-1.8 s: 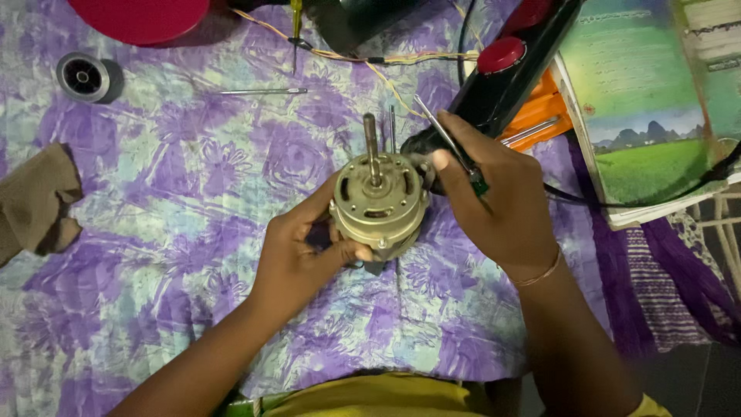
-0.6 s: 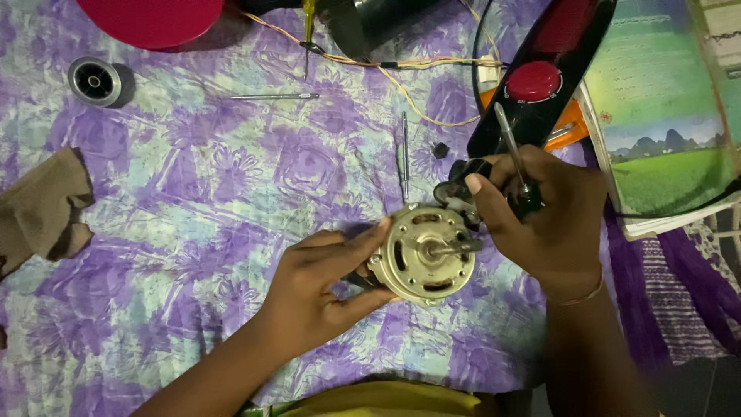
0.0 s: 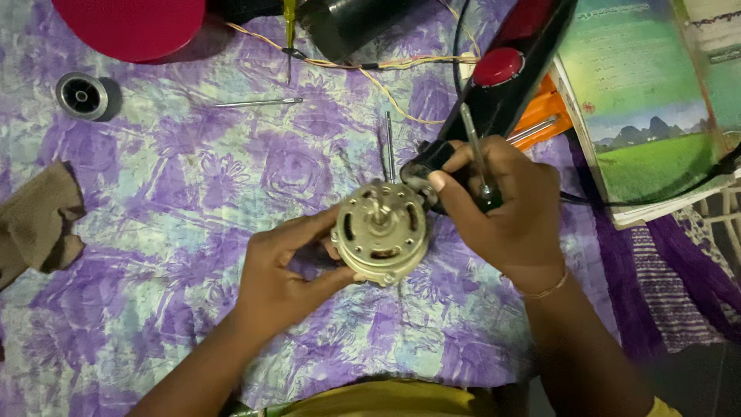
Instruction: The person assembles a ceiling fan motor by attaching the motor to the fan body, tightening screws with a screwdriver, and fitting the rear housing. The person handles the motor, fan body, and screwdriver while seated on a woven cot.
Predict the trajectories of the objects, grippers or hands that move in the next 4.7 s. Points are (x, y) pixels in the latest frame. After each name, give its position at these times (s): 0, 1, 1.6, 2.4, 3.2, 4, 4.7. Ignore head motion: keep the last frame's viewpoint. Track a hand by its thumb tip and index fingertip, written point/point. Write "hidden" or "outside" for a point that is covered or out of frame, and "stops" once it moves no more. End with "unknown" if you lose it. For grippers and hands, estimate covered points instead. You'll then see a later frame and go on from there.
brass-coloured fan motor: (380, 232) (318, 235) (326, 236) (328, 226) (323, 238) (358, 239) (404, 279)
black fan body with red knob: (501, 75) (538, 104) (541, 109) (526, 100) (531, 108) (499, 95) (510, 109)
green-handled screwdriver: (484, 176) (423, 252) (451, 234) (451, 218) (448, 239) (494, 184) (492, 167)
left hand: (359, 276)/(344, 204) (310, 278)/(327, 188) (323, 278)/(335, 190) (321, 267)/(335, 187) (322, 281)/(333, 194) (364, 306)/(352, 200) (375, 332)/(373, 222)
right hand: (437, 171)/(454, 168) (407, 237)/(414, 225) (421, 211)/(433, 213) (427, 194)/(426, 195) (421, 213)/(430, 218) (443, 178)/(468, 187) (446, 167)/(474, 181)

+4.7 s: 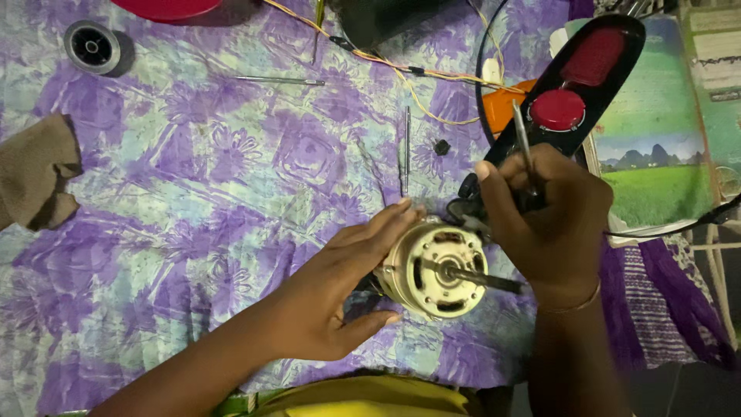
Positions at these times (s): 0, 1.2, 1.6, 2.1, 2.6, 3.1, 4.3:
brass-coloured fan motor: (432, 269) (353, 181) (358, 184) (353, 192) (346, 207) (354, 210) (374, 230)
black fan body with red knob: (557, 114) (546, 85) (555, 90) (566, 88) (582, 79) (568, 69) (595, 92)
green-handled screwdriver: (529, 168) (427, 148) (466, 170) (485, 193) (462, 237) (502, 207) hidden
left hand: (392, 319)/(410, 208) (363, 210)/(344, 147) (366, 230)/(351, 151) (367, 249)/(353, 159) (381, 246)/(349, 172) (382, 255)/(355, 177) (406, 274)/(375, 187)
right hand: (482, 163)/(508, 180) (424, 163)/(423, 119) (444, 159)/(448, 126) (455, 171)/(456, 161) (430, 197)/(445, 222) (449, 171)/(470, 184) (604, 106)/(569, 80)

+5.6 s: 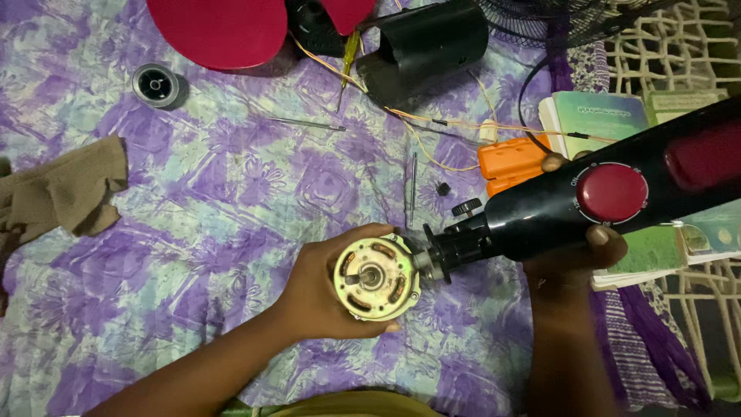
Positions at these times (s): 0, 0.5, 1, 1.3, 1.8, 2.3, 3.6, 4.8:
brass-coloured fan motor: (375, 276) (364, 263) (364, 247) (365, 239) (368, 227) (366, 235) (370, 233) (371, 240)
black fan body with red knob: (616, 195) (634, 209) (601, 187) (592, 178) (560, 167) (581, 162) (594, 160) (597, 165)
green-handled screwdriver: hidden hidden hidden hidden (508, 232) (534, 224) (545, 231) (545, 240)
left hand: (394, 330)/(392, 228) (364, 309)/(386, 223) (372, 293)/(382, 212) (374, 283)/(380, 209) (374, 257)/(375, 198) (373, 272)/(375, 202) (388, 273)/(371, 206) (387, 285)/(375, 211)
right hand: (596, 233)/(580, 171) (609, 240)/(583, 176) (590, 217)/(563, 158) (574, 202)/(551, 156) (549, 167)/(527, 166) (565, 175)/(549, 161) (575, 175)/(556, 169) (590, 178)/(558, 169)

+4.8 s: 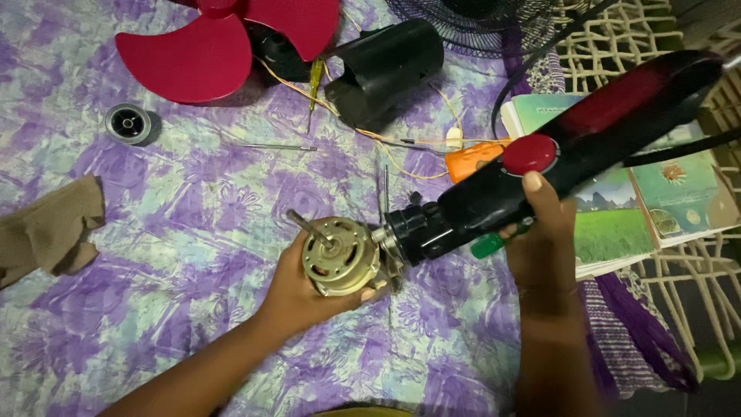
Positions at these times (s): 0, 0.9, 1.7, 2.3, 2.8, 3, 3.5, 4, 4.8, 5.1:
brass-coloured fan motor: (344, 256) (246, 200) (264, 201) (272, 206) (266, 205) (262, 207) (260, 203) (255, 182) (247, 168) (248, 168)
black fan body with red knob: (542, 160) (435, 173) (437, 173) (452, 178) (455, 180) (461, 178) (457, 181) (426, 155) (400, 127) (400, 127)
green-handled screwdriver: (507, 235) (434, 232) (431, 226) (440, 232) (443, 234) (443, 234) (448, 236) (435, 231) (369, 242) (367, 246)
left hand: (364, 298)/(346, 227) (264, 228)/(253, 154) (290, 223)/(269, 162) (294, 233)/(273, 164) (287, 225)/(268, 161) (285, 231)/(270, 168) (278, 220)/(266, 163) (252, 170)/(255, 150) (218, 148)/(240, 148) (231, 160)/(255, 163)
right hand: (535, 172)/(510, 167) (446, 174)/(434, 188) (443, 173)/(435, 187) (459, 184)/(450, 189) (456, 187)/(450, 190) (457, 197)/(454, 190) (463, 181)/(448, 190) (429, 186)/(430, 195) (370, 253)/(357, 227) (363, 253)/(354, 234)

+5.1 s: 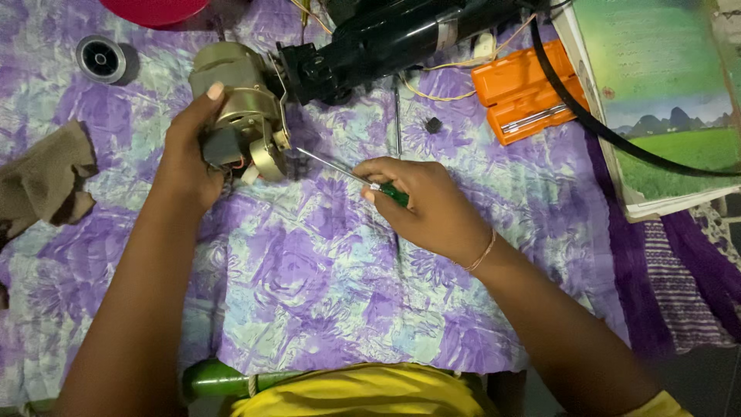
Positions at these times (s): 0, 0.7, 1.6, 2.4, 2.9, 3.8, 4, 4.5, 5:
green-handled screwdriver: (370, 184) (357, 177) (368, 173) (357, 174) (340, 178) (340, 179) (338, 179) (315, 189) (326, 233)
left hand: (211, 89)/(248, 95) (216, 94)/(241, 99) (216, 92)/(255, 108) (222, 94)/(255, 103) (222, 97)/(248, 93) (219, 97)/(246, 93) (218, 95)/(243, 90) (227, 101)/(237, 87) (221, 98)/(233, 89)
right hand: (366, 192)/(355, 170) (363, 190)/(347, 173) (366, 181)/(358, 165) (363, 185)/(353, 167) (359, 199)/(346, 181) (358, 201)/(345, 182) (354, 204)/(343, 180) (332, 227)/(326, 196) (316, 213)/(309, 199)

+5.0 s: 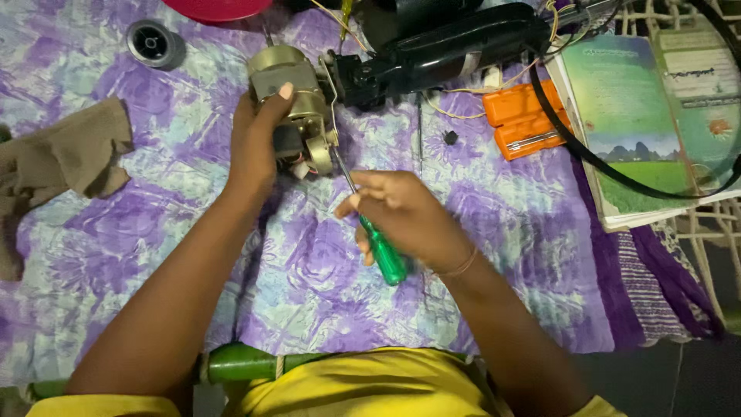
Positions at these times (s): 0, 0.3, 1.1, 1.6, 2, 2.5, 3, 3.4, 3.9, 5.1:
brass-coloured fan motor: (291, 101) (291, 105) (291, 101) (289, 102) (288, 101) (290, 101) (289, 102) (290, 98) (290, 98) (360, 177)
black fan body with red knob: (443, 53) (443, 53) (443, 53) (443, 53) (443, 53) (443, 53) (443, 53) (443, 53) (443, 53) (484, 83)
green-handled screwdriver: (365, 220) (405, 174) (365, 212) (360, 208) (358, 207) (355, 209) (366, 206) (416, 161) (462, 127) (516, 147)
left hand: (282, 90)/(280, 84) (281, 90)/(289, 88) (277, 90)/(286, 86) (276, 89)/(289, 87) (278, 90)/(288, 88) (279, 91)/(288, 90) (281, 90)/(287, 87) (277, 86)/(287, 86) (277, 85)/(288, 84) (334, 190)/(379, 155)
right hand: (360, 201)/(349, 189) (413, 159)/(376, 142) (346, 225)/(349, 194) (349, 219)/(341, 189) (350, 218)/(342, 184) (332, 211)/(347, 179) (337, 205)/(378, 216) (423, 133)/(394, 177) (479, 103)/(423, 118) (513, 112)/(483, 127)

